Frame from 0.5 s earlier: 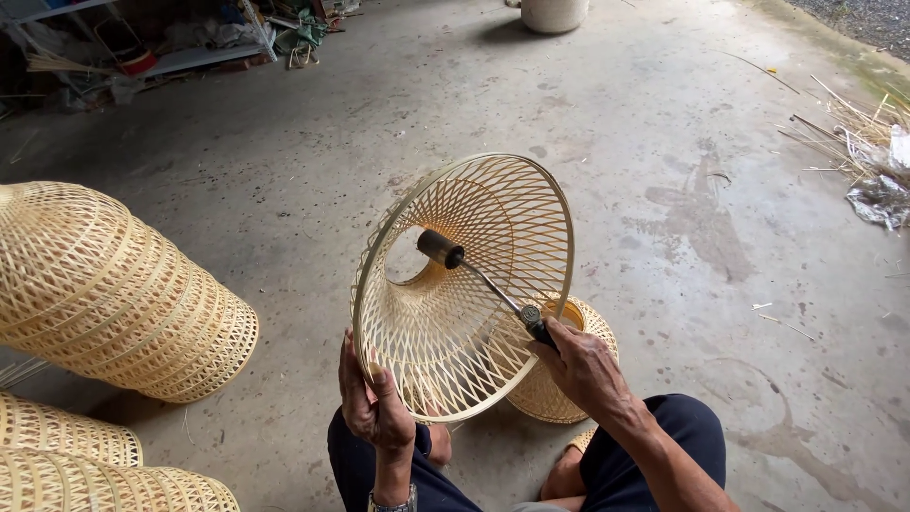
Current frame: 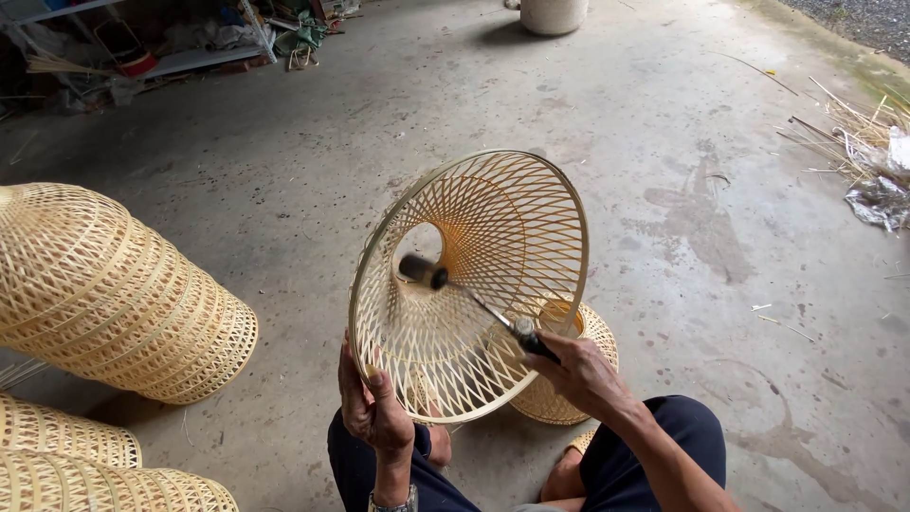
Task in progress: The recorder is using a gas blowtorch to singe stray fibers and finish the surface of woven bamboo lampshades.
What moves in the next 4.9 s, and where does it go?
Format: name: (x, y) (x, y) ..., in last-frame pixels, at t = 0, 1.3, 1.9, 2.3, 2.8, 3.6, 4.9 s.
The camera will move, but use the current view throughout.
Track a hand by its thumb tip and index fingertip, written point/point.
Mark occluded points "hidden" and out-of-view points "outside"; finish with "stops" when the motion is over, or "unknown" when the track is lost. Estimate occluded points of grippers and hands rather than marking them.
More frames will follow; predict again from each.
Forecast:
conical woven bamboo lampshade: (468, 286) (460, 292) (435, 283) (428, 274) (438, 272) (464, 274) (456, 286)
gas blowtorch: (496, 316) (499, 316) (560, 307) (535, 347) (509, 376) (509, 319) (497, 314)
left hand: (372, 372)/(351, 342) (358, 371)/(337, 344) (340, 374)/(317, 341) (336, 375)/(313, 343) (335, 376)/(309, 342) (331, 373)/(307, 335) (344, 376)/(318, 348)
right hand: (528, 362)/(535, 360) (531, 372)/(541, 364) (586, 363)/(602, 353) (565, 407)/(575, 393) (556, 415)/(566, 407) (537, 373)/(538, 375) (525, 362)/(534, 362)

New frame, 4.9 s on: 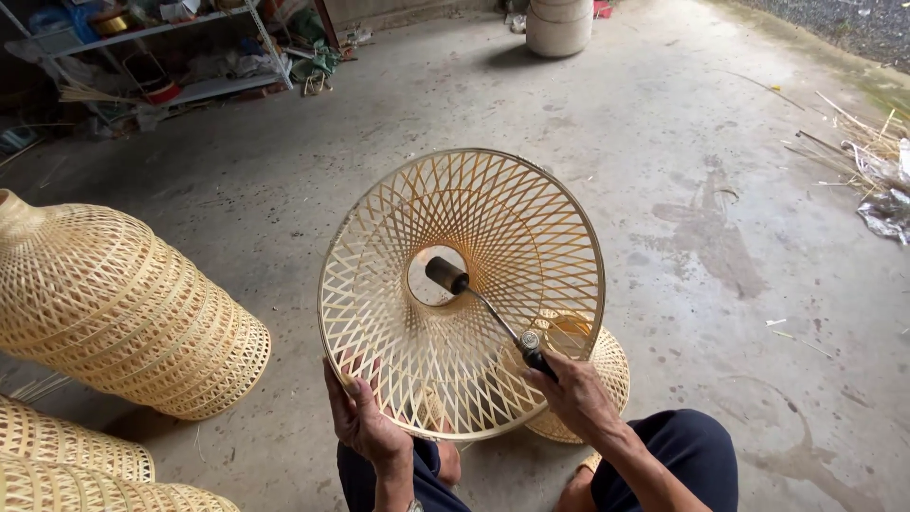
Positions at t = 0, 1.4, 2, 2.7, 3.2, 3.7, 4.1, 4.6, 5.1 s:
conical woven bamboo lampshade: (461, 293) (427, 299) (457, 307) (468, 269) (496, 284) (497, 267) (457, 238) (487, 281) (505, 318)
gas blowtorch: (502, 321) (595, 324) (567, 291) (562, 329) (535, 323) (509, 335) (587, 370) (589, 277) (698, 269)
left hand: (353, 379)/(328, 353) (348, 387)/(319, 365) (354, 380)/(331, 356) (338, 344)/(314, 314) (375, 343)/(354, 314) (367, 327)/(347, 297) (327, 310)/(303, 280) (366, 312)/(348, 283) (366, 325)/(355, 300)
right hand: (530, 368)/(539, 369) (614, 397)/(622, 383) (584, 354)/(587, 339) (595, 397)/(610, 394) (578, 369)/(581, 358) (558, 383)/(566, 379) (637, 427)/(641, 415) (606, 344)/(614, 319) (656, 337)/(687, 335)

